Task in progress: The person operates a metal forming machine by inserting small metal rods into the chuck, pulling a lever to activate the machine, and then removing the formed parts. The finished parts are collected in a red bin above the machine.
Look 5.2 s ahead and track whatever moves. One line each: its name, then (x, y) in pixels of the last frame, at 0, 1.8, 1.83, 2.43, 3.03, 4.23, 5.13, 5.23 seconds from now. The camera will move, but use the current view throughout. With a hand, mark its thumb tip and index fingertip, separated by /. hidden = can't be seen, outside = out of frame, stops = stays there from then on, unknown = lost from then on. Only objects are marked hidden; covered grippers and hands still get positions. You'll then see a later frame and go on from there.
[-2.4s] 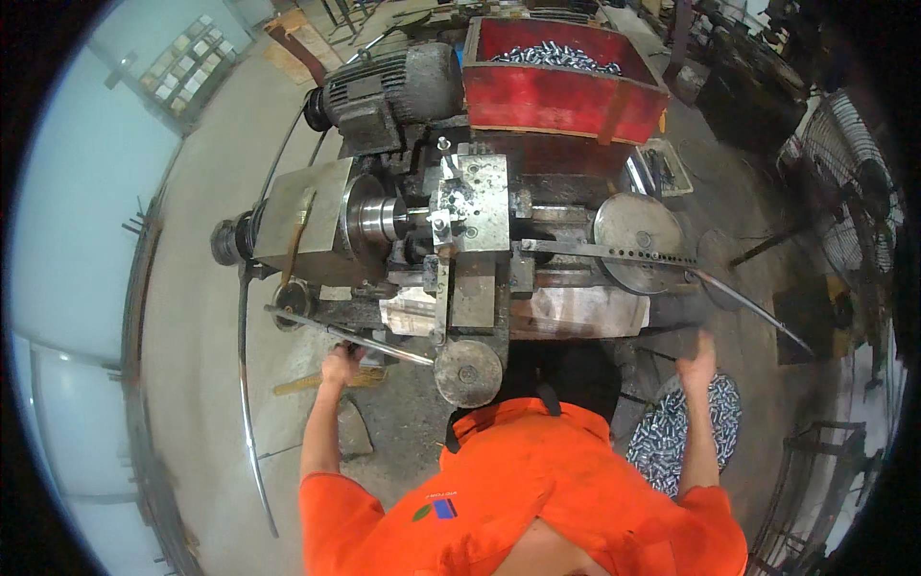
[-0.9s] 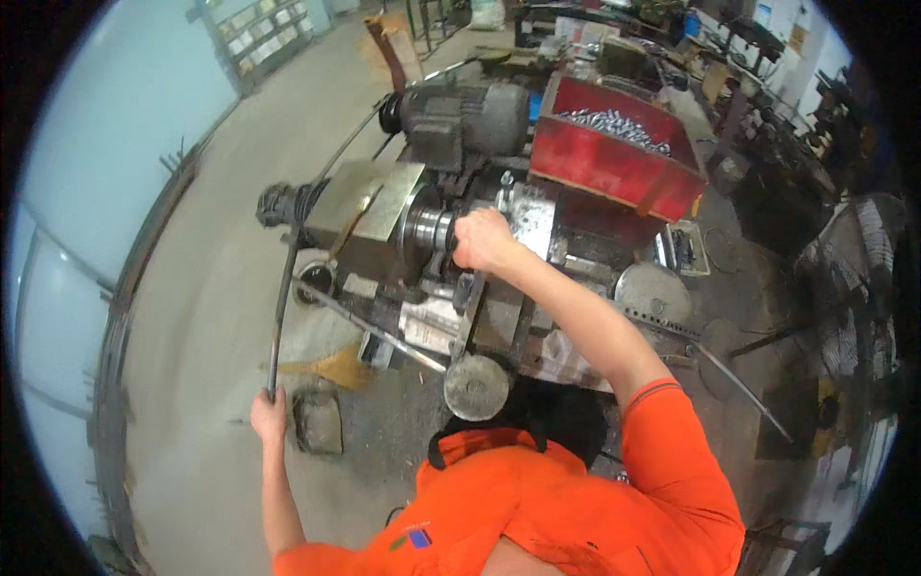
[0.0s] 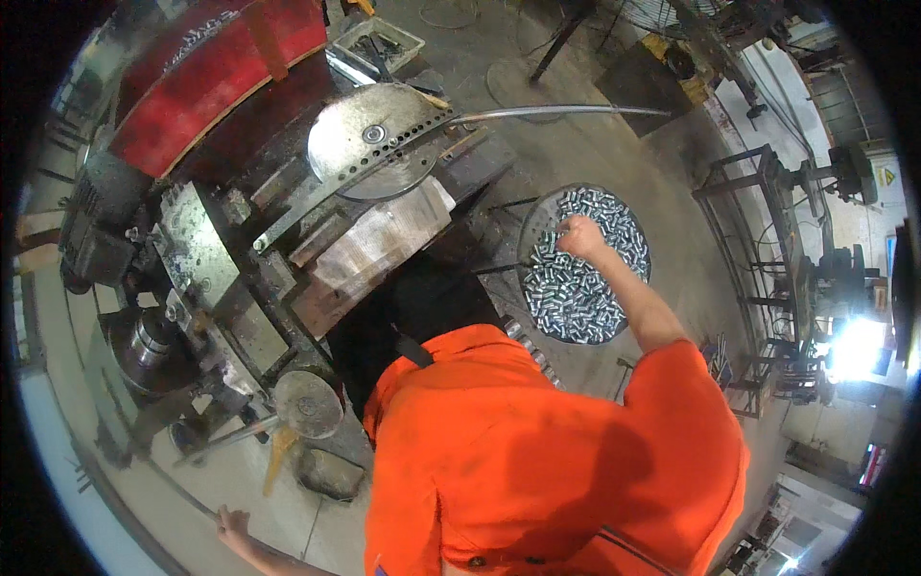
long curved steel clamping lever: (184, 494) (216, 503) (219, 506) (221, 511) (213, 530) (222, 541) stops
long feed lever with disc and perforated link: (564, 109) (564, 109) (564, 109) (564, 109) (564, 109) (531, 175) (536, 160) (539, 124)
small metal rod: (563, 230) (231, 253) (202, 274) (165, 299) (165, 307) (173, 308) stops
left hand: (220, 508)/(223, 505) (254, 515)/(244, 520) (260, 516)/(249, 520) (275, 523)/(272, 530) (246, 552)/(243, 553) (197, 436)/(207, 434) (201, 438)/(209, 435) (201, 435)/(206, 428)
right hand: (561, 234)/(558, 228) (287, 268)/(253, 267) (249, 285)/(215, 283) (176, 308)/(173, 291) (175, 312)/(172, 305) (575, 202)/(583, 193) (575, 177)/(574, 146) (567, 133)/(565, 102)

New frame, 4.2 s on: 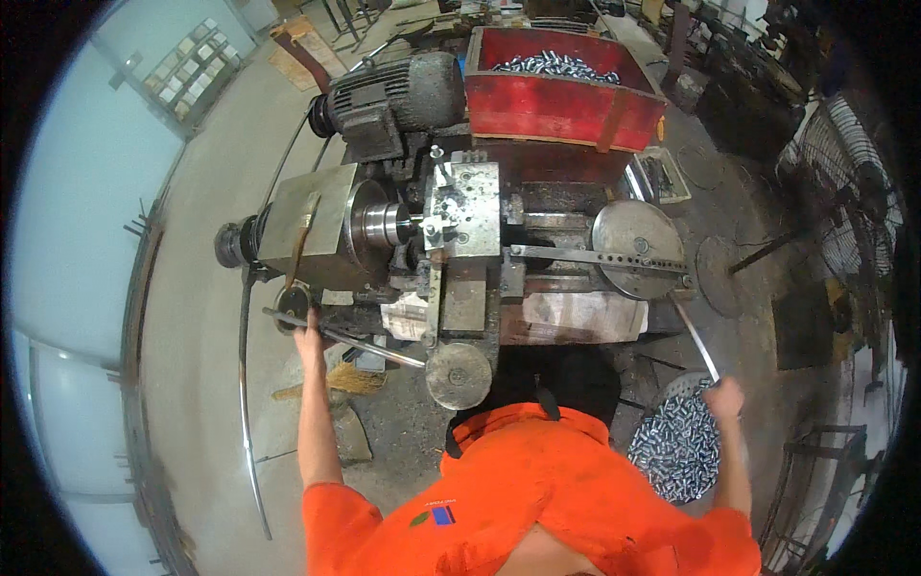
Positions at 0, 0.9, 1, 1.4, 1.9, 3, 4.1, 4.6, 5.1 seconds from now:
long curved steel clamping lever: (243, 386) (243, 386) (243, 386) (243, 386) (243, 386) (267, 368) (250, 336) (256, 342) (271, 393)
long feed lever with disc and perforated link: (701, 348) (712, 339) (729, 315) (750, 316) stops
small metal rod: (413, 225) (413, 225) (413, 225) (413, 225) (413, 225) (448, 166) hidden hidden hidden
small metal rod: hidden hidden hidden hidden hidden hidden hidden (668, 398) (508, 333)
left hand: (311, 310)/(316, 318) (311, 315)/(317, 319) (315, 313)/(322, 313) (351, 345)/(339, 343) (373, 356)/(358, 356) (291, 406)/(285, 413) (258, 370)/(258, 365) (268, 372)/(260, 374) (498, 327)/(512, 345)
right hand: (712, 390)/(721, 387) (724, 371)/(738, 347) (740, 334)/(752, 309) (691, 351)/(716, 322) (661, 362)/(668, 339) (457, 187)/(452, 173) (666, 412)/(672, 404) (665, 401)/(671, 396) (531, 382)/(511, 354)

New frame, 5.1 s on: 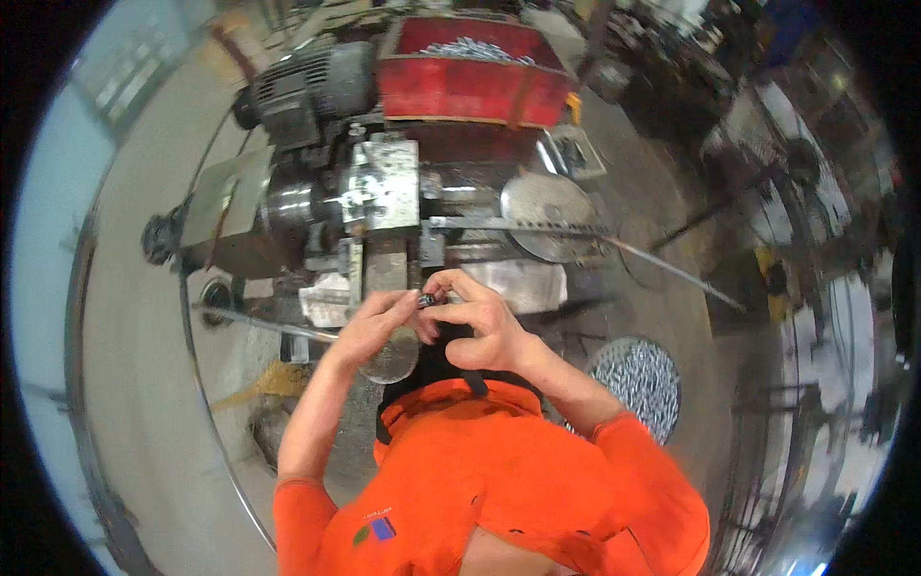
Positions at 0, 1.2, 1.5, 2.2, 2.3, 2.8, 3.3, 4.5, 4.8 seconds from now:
long curved steel clamping lever: (199, 382) (199, 388) (199, 382) (175, 390) stops
long feed lever with disc and perforated link: (676, 269) (676, 269) (676, 269) (676, 269) (676, 269) (672, 267) (601, 335) (670, 273) (670, 273)
small metal rod: (426, 301) (329, 208) stops
left hand: (415, 294)/(432, 313) (231, 427)/(228, 438) (225, 421)/(221, 430) (219, 365)/(211, 361) (292, 354)/(279, 349) (262, 348)/(253, 341) (234, 317)/(236, 318) (270, 348)/(261, 350) (302, 338)/(295, 348)
right hand: (454, 346)/(430, 319) (339, 217)/(331, 211) (344, 221)/(335, 213) (444, 232)/(421, 205) (520, 240)/(501, 212) (673, 282)/(678, 265) (602, 382)/(604, 374) (612, 324)/(631, 292) (562, 364)/(565, 347)

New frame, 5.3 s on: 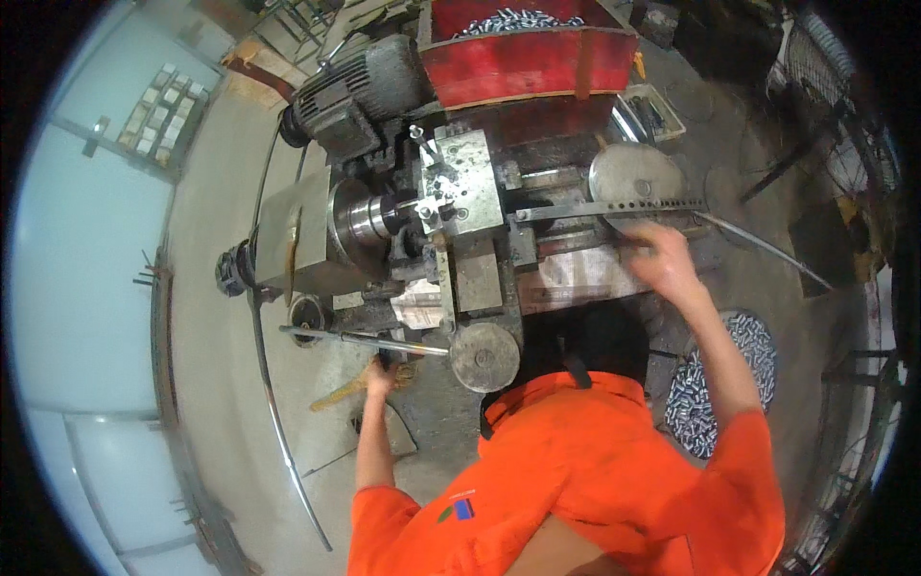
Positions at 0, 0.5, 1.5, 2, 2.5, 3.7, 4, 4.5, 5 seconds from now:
long curved steel clamping lever: (272, 403) (278, 394) (267, 360) (263, 360) (279, 368) (287, 412) (299, 407) (283, 391) (254, 407)
small metal rod: hidden hidden hidden hidden (704, 327) (428, 210) (420, 193) (439, 187) (424, 198)
left hand: (394, 359)/(387, 356) (285, 420)/(282, 432) (282, 387)/(289, 383) (277, 389)/(285, 383) (300, 387)/(292, 383) (343, 332)/(350, 338) (311, 428)/(300, 426) (296, 441)/(289, 441) (269, 395)/(257, 391)
right hand: (637, 257)/(629, 231) (408, 234)/(404, 223) (734, 297)/(736, 278) (699, 352)/(703, 348) (706, 341)/(708, 334) (447, 252)/(438, 238) (424, 216)/(422, 210) (425, 221)/(420, 209) (441, 231)/(418, 215)

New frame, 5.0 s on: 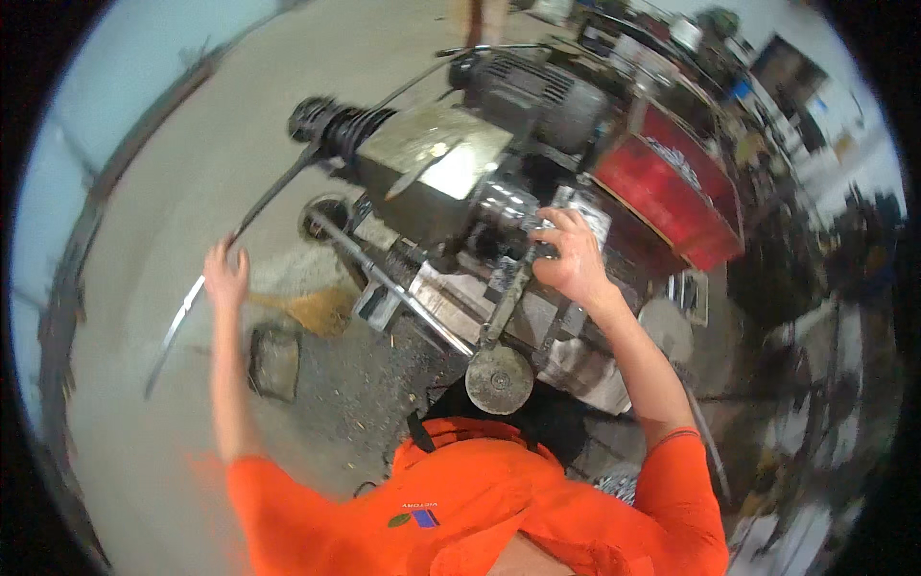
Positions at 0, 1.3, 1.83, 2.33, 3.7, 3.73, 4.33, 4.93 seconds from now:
long curved steel clamping lever: (219, 256) (238, 275) (238, 275) (238, 275) (255, 264) (260, 267) (398, 277) (398, 277)
long feed lever with disc and perforated link: (711, 444) (628, 454) (635, 452) (706, 439) stops
short steel lever with round hub: (394, 288) (386, 288) (376, 289) (388, 291) stops
small metal rod: (531, 222) (508, 218) (508, 218) (508, 218) (500, 211) (499, 212) hidden hidden
left hand: (236, 256)/(226, 243) (345, 240)/(342, 237) (340, 241)/(336, 248) (324, 248)/(329, 257) (230, 285)/(229, 306) (239, 289)/(236, 310) (376, 279)/(370, 259) (426, 277)/(418, 274)
right hand: (547, 263)/(540, 237) (602, 494)/(605, 485) (615, 492)/(621, 484) (676, 436)/(707, 423) (511, 240)/(512, 233) (512, 242)/(511, 234) (671, 278)/(680, 239) (600, 492)/(603, 489)

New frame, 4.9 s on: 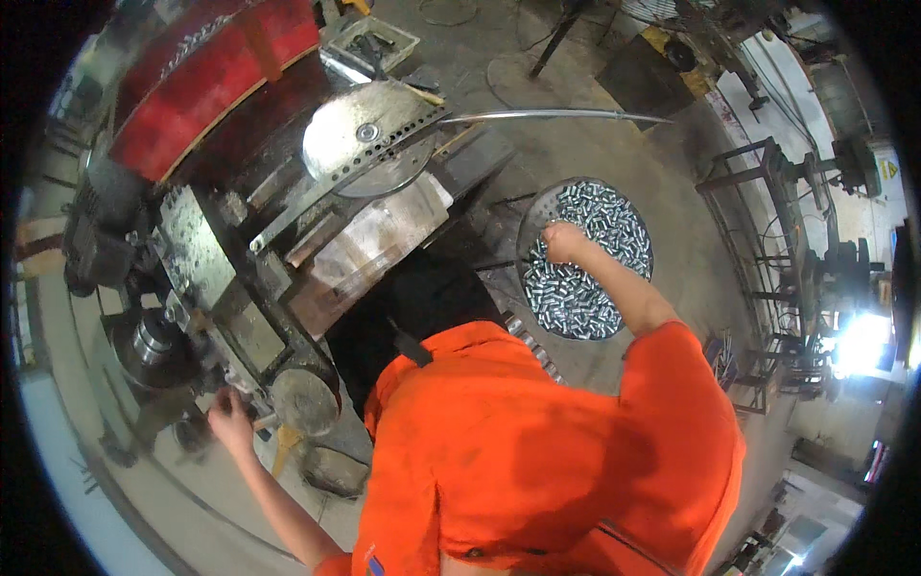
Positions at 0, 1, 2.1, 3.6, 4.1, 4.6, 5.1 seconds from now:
long curved steel clamping lever: (180, 487) (180, 487) (180, 487) (242, 512) (223, 524) (239, 529) (239, 529)
small metal rod: hidden (524, 221) (288, 329) (178, 293) (182, 282) (180, 301) (180, 301)
left hand: (232, 390)/(232, 392) (218, 385)/(210, 389) (267, 358)/(308, 353) (283, 526)/(281, 534) (247, 556)/(244, 558) (263, 439)/(256, 441) (240, 442)/(235, 442)
right hand: (552, 252)/(552, 244) (527, 244)/(529, 238) (335, 361)/(288, 364) (187, 312)/(183, 305) (186, 311)/(187, 305) (255, 269)/(222, 259) (560, 124)/(554, 102)

